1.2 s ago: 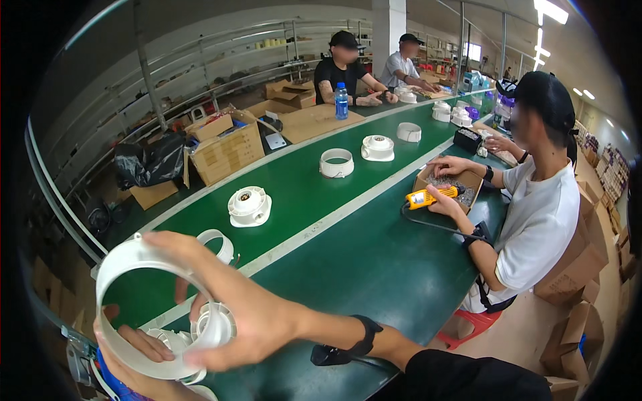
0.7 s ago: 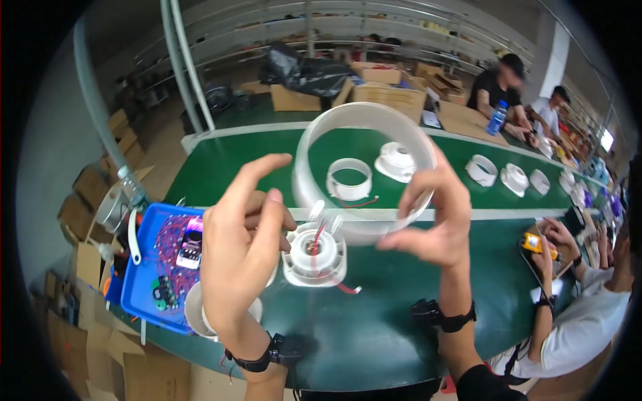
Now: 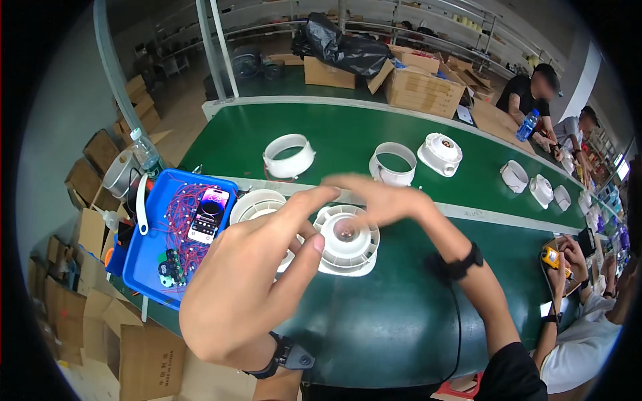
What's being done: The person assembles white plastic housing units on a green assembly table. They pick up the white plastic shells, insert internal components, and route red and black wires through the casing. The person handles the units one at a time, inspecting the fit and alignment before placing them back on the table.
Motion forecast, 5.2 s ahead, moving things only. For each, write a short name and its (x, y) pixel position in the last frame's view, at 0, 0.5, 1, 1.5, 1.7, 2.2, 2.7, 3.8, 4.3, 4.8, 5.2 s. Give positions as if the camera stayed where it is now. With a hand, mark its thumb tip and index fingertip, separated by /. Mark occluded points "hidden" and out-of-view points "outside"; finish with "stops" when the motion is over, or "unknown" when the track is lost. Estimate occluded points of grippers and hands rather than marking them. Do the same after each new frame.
white plastic motor housing: (346, 241) (338, 161) (360, 154) stops
white plastic ring shell with wires: (258, 213) (258, 213) (258, 213) (258, 213) (258, 213) (258, 213) (258, 213) (258, 213) (284, 230) (339, 172) (545, 203)
left hand: (315, 244)/(331, 195) (326, 250)/(345, 201) (331, 257)/(343, 204) (424, 321)/(448, 278) (434, 360)/(441, 341) (413, 370)/(420, 345) (398, 367)/(401, 347) (322, 226)/(318, 179) (297, 234)/(277, 185) (334, 193)/(294, 113) (434, 253)/(451, 132)
right hand: (346, 230)/(329, 180) (334, 186)/(335, 146) (351, 195)/(367, 202) (433, 344)/(432, 318) (411, 378)/(416, 348) outside/(447, 361) (413, 393)/(431, 362) (419, 326)/(408, 282) (413, 333)/(398, 292) (420, 272)/(415, 225) (509, 225)/(486, 190)

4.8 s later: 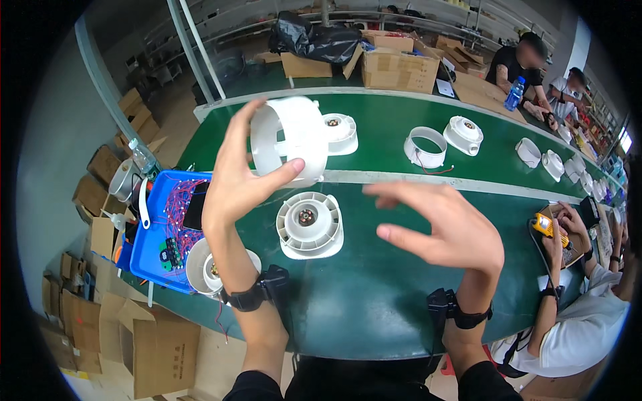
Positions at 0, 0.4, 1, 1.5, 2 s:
white plastic ring shell with wires: (289, 141) (446, 109) (472, 157) (460, 208) (522, 188)
left hand: (300, 165)/(262, 102) (392, 209)/(366, 88) (424, 195)/(352, 87) (390, 224)/(355, 112) (452, 253)/(397, 124)
right hand: (380, 228)/(373, 186) (448, 167)/(424, 139) (431, 228)/(429, 209) (428, 202)/(434, 235) (417, 195)/(465, 108)

